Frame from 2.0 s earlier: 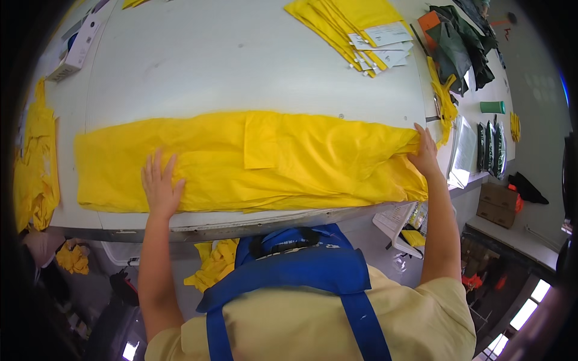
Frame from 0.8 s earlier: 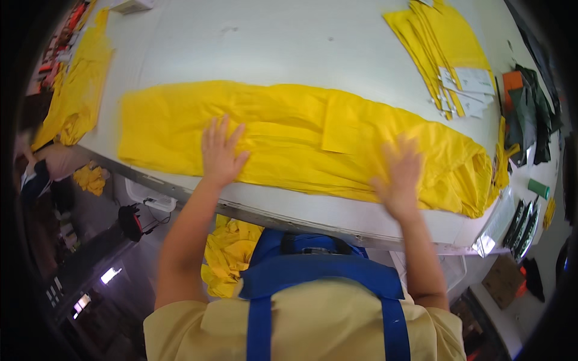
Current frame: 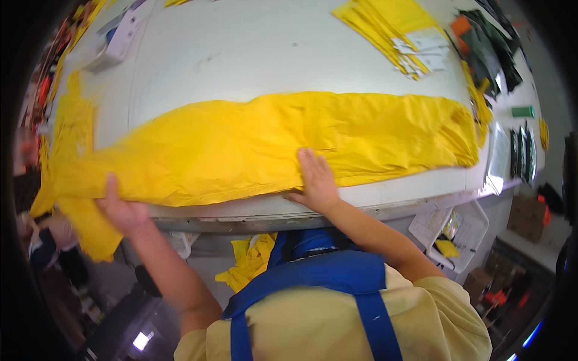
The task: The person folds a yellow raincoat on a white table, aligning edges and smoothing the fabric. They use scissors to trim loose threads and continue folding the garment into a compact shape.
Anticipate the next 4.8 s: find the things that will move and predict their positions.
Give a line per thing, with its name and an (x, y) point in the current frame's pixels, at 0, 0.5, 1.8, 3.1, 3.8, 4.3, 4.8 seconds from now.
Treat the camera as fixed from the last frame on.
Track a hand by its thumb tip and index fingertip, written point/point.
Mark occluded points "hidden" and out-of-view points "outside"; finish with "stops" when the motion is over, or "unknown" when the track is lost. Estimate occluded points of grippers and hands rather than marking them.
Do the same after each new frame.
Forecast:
yellow raincoat garment: (271, 146) (407, 93) (391, 124) (455, 129) (427, 130) (420, 136) (428, 125)
left hand: (111, 176)/(97, 161) (450, 142)/(465, 125) (286, 98)/(280, 100) (469, 90)/(457, 80) (439, 97)/(441, 95) (444, 133)/(456, 135) (441, 137)/(448, 139)
right hand: (290, 194)/(301, 153) (267, 173)/(267, 154) (457, 142)/(457, 135) (466, 156)/(459, 142) (447, 144)/(448, 133) (440, 146)/(447, 136) (469, 111)/(470, 109)

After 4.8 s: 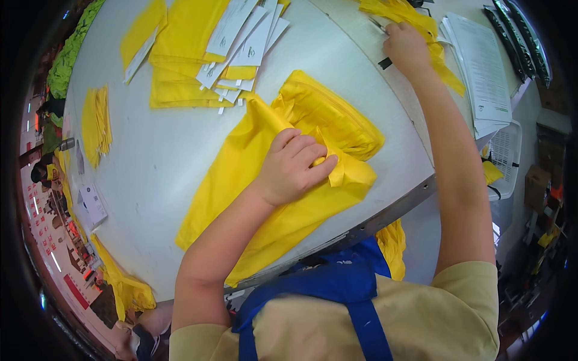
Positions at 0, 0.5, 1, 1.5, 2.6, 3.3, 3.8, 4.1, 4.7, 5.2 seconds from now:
yellow raincoat garment: (275, 180) (272, 175) (272, 175) (260, 177) (263, 197) (259, 188) (262, 186) (256, 186) (280, 147) (316, 137)
small thread scissors: (381, 28) (341, 148) (341, 148) (333, 144) (394, 98) stops
left hand: (320, 165)/(334, 161) (314, 177)/(326, 170) (313, 179)/(323, 173) (325, 175)/(331, 169) (224, 274)/(212, 272) (238, 265)/(227, 254) (231, 216)/(210, 198) (213, 215)/(193, 208) (289, 263)/(233, 178) (328, 213)/(289, 175)
right hand: (392, 38)/(392, 33) (346, 156)/(345, 145) (342, 156)/(343, 144) (354, 152)/(351, 151) (301, 117)/(311, 109) (356, 62)/(362, 66) (328, 68)/(323, 47) (327, 62)/(326, 39) (321, 136)/(300, 128) (432, 151)/(424, 148)

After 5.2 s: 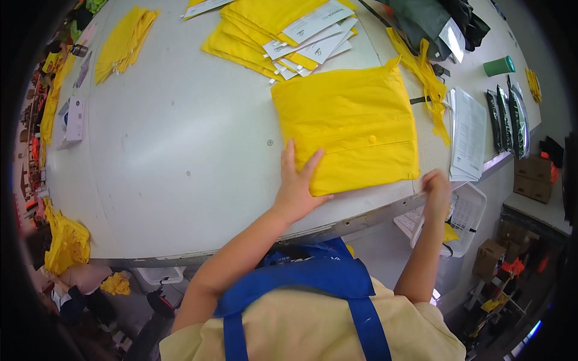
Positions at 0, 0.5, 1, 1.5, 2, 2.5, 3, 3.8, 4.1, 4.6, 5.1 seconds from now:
yellow raincoat garment: (348, 129) (335, 128) (320, 127) (274, 156) (268, 172) (270, 183) (265, 196) (293, 197) (304, 192) (300, 188) (299, 181)
yellow packaging pouch with printed label: (206, 6) (206, 6) (206, 6) (206, 6) (206, 6) (206, 6) (206, 6) (206, 6) (206, 6) outside (78, 113)
left hand: (329, 196)/(317, 149) (297, 158)/(289, 144) (250, 160)/(284, 150) (275, 209)/(272, 185) (256, 215)/(262, 199) (277, 215)/(271, 202) (304, 235)/(309, 227) (227, 107)/(231, 90) (215, 25)/(219, 15) outside (55, 103)/(57, 76)
right hand: (420, 172)/(413, 171) (395, 118)/(382, 121) (379, 129)/(371, 124) (319, 191)/(320, 182) (306, 165)/(307, 157) (305, 189)/(302, 163) (303, 232)/(302, 194) (330, 230)/(332, 199) (336, 219)/(345, 205) (330, 216)/(340, 196) (327, 210)/(335, 181)

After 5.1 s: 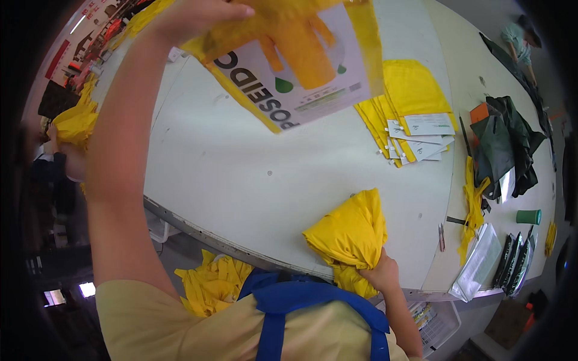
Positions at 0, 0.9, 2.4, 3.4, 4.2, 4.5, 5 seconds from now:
yellow raincoat garment: (352, 236) (373, 248) (358, 243) (341, 244) (360, 243) (343, 243) (339, 240)
yellow packaging pouch with printed label: (294, 59) (293, 202) (294, 201) (302, 191) (338, 186) (322, 179) (324, 169)
left hand: (258, 17)/outside (309, 244)/(319, 231) (296, 237)/(303, 227) (294, 237)/(294, 220) (333, 260)/(333, 258) (306, 247)/(306, 244) (312, 259)/(326, 253)
right hand: (360, 270)/(377, 252) (386, 278)/(396, 254) (376, 277)/(383, 243) (349, 254)/(369, 224) (357, 248)/(376, 215) (355, 248)/(370, 209) (348, 245)/(363, 209)

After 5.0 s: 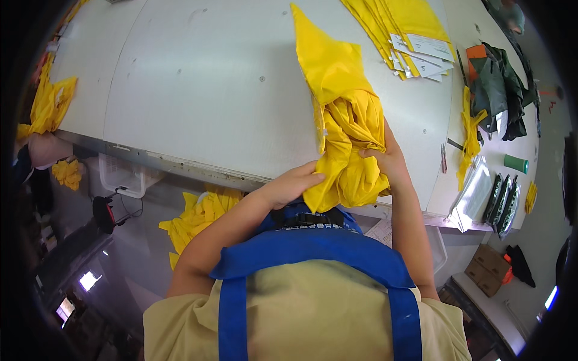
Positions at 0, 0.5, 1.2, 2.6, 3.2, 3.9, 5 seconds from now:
yellow raincoat garment: (350, 149) (353, 154) (344, 155) (383, 163) (393, 164) (391, 167) (361, 160)
yellow packaging pouch with printed label: (330, 68) (341, 70) (333, 75) (398, 86) (397, 96) (391, 95) (381, 99)
left hand: (323, 174)/(335, 166) (325, 174)/(322, 156) (341, 180)/(329, 173) (333, 157)/(348, 122) (318, 139)/(313, 119) (349, 153)/(349, 143) (335, 177)/(340, 159)
right hand: (362, 154)/(373, 115) (361, 158)/(374, 121) (344, 166)/(363, 129) (408, 124)/(393, 113) (417, 123)/(400, 110) (415, 125)/(398, 111) (391, 122)/(391, 111)

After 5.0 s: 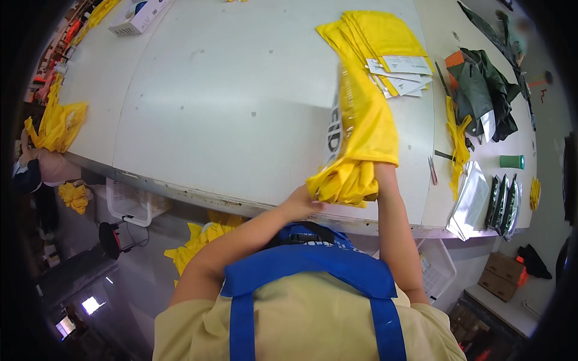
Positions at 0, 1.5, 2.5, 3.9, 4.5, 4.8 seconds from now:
yellow raincoat garment: (346, 180) (332, 190) (334, 195) (320, 191) (320, 184) (327, 182)
yellow packaging pouch with printed label: (359, 122) (335, 130) (337, 137) (323, 130) (327, 123) (331, 124)
left hand: (324, 199)/(328, 182) (328, 183)/(328, 154) (319, 193)/(314, 163) (304, 180)/(299, 157) (307, 182)/(290, 145) (298, 169)/(296, 130)
right hand: (368, 142)/(370, 132) (332, 148)/(341, 125) unknown

